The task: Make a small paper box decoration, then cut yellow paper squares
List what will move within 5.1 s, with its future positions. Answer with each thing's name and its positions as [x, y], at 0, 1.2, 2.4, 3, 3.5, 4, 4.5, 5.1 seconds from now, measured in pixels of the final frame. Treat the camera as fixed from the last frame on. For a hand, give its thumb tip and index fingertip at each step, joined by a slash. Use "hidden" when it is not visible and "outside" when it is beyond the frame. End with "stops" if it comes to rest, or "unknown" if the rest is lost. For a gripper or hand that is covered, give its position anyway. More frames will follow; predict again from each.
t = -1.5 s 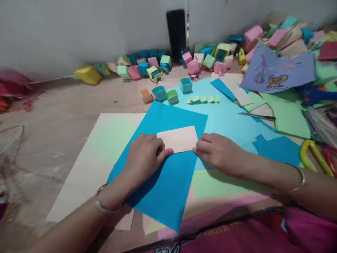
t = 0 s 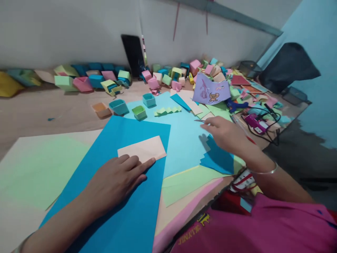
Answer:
pale peach paper: [142, 150] [119, 145] [119, 145] [118, 144] [121, 142] stops
metal craft knife: [204, 122] [155, 136] [153, 136] [151, 137] [155, 135] [153, 137] stops
left hand: [145, 175]/[154, 160] [136, 164]/[140, 148] [136, 164]/[141, 149] [136, 165]/[140, 149] [138, 168]/[141, 146] [137, 164]/[141, 148] stops
right hand: [208, 128]/[200, 126] [163, 133]/[159, 134] [163, 133]/[156, 134] [162, 134]/[151, 139] [161, 134]/[151, 137] [160, 137]/[151, 138] [160, 139]/[153, 140] [161, 139]/[154, 140]

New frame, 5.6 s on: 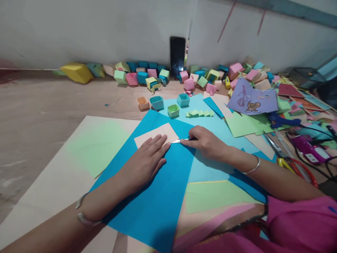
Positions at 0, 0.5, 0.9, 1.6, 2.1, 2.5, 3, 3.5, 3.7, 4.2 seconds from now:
pale peach paper: [156, 136] [158, 134] [165, 135] [165, 135] [165, 135] [165, 135] [163, 135] [162, 138] stops
metal craft knife: [185, 141] [184, 140] [184, 141] [180, 144] [171, 149] [164, 153] [160, 154] [157, 156] [156, 158] [148, 179]
left hand: [167, 160]/[171, 144] [167, 155]/[172, 144] [161, 146]/[167, 146] [162, 148]/[171, 143] [162, 147]/[171, 144] [162, 148]/[171, 145] [158, 147]/[169, 141] [150, 156]/[162, 151] stops
right hand: [188, 144]/[183, 144] [187, 143]/[180, 142] [188, 143]/[179, 141] [188, 146]/[178, 144] [174, 154]/[168, 150] [167, 157]/[161, 153] [168, 157]/[159, 154] [167, 157]/[160, 155] [166, 159]/[160, 157] [152, 179]/[160, 173]

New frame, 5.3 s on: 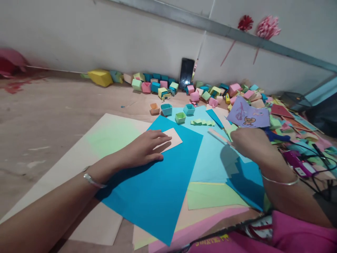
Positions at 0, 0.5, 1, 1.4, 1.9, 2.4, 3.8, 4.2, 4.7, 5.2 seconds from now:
pale peach paper: [170, 139] [171, 144] [172, 144] [171, 136] [168, 141] [178, 154] [173, 141] [173, 143] [188, 144] [168, 144]
left hand: [164, 157]/[173, 141] [168, 158]/[170, 149] [165, 152]/[166, 155] [163, 139]/[151, 117] [159, 138]/[155, 142] [161, 146]/[161, 144] unknown
right hand: [229, 139]/[234, 144] [184, 148]/[185, 152] [180, 152]/[182, 151] [188, 139]/[187, 143] [184, 145]/[185, 147] [193, 140]/[184, 133] [194, 139]/[195, 143] [196, 140]/[199, 143] [194, 141]/[194, 118] [183, 152]/[177, 151]

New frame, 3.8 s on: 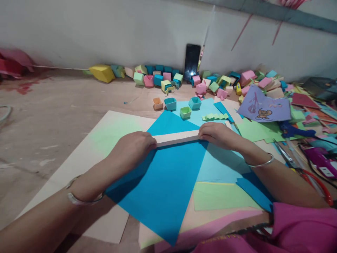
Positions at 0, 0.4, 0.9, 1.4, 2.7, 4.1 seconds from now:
pale peach paper: [177, 138] [178, 140] [194, 143] [172, 143] [174, 141] [173, 140]
metal craft knife: [242, 141] [242, 141] [242, 141] [242, 141] [260, 118] [198, 150]
right hand: [200, 135]/[201, 140] [202, 137]/[205, 140] [201, 139]/[200, 113] [188, 152]/[181, 150] [286, 126]/[272, 125] [216, 153]/[203, 151]

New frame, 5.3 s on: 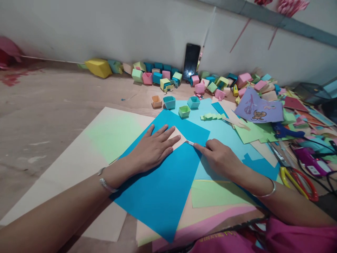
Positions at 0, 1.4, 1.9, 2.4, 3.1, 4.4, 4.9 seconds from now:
pale peach paper: [174, 138] [174, 138] [175, 138] [175, 138] [175, 138] [171, 145] [157, 121]
metal craft knife: [192, 143] [189, 140] [187, 137] [186, 136] [198, 126] [246, 147] [246, 147]
left hand: [173, 149]/[182, 137] [173, 149]/[182, 138] [174, 148]/[182, 138] [173, 149]/[181, 138] [174, 149]/[182, 139] [166, 144]/[170, 130] [152, 125]/[149, 128]
right hand: [205, 151]/[194, 144] [200, 147]/[191, 139] [195, 142]/[187, 136] [196, 143]/[187, 135] [211, 137]/[202, 129] unknown

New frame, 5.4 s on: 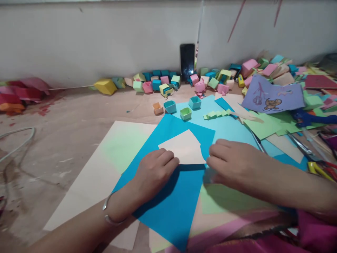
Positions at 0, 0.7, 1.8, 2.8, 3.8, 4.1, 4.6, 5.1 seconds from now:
pale peach paper: [187, 154] [186, 156] [185, 158] [185, 159] stops
left hand: [176, 162]/[176, 164] [176, 159]/[176, 164] [177, 163]/[172, 168] [177, 163]/[170, 169] [179, 168]/[175, 174] [179, 167]/[173, 173] [178, 167]/[171, 169] [175, 180]/[178, 182]

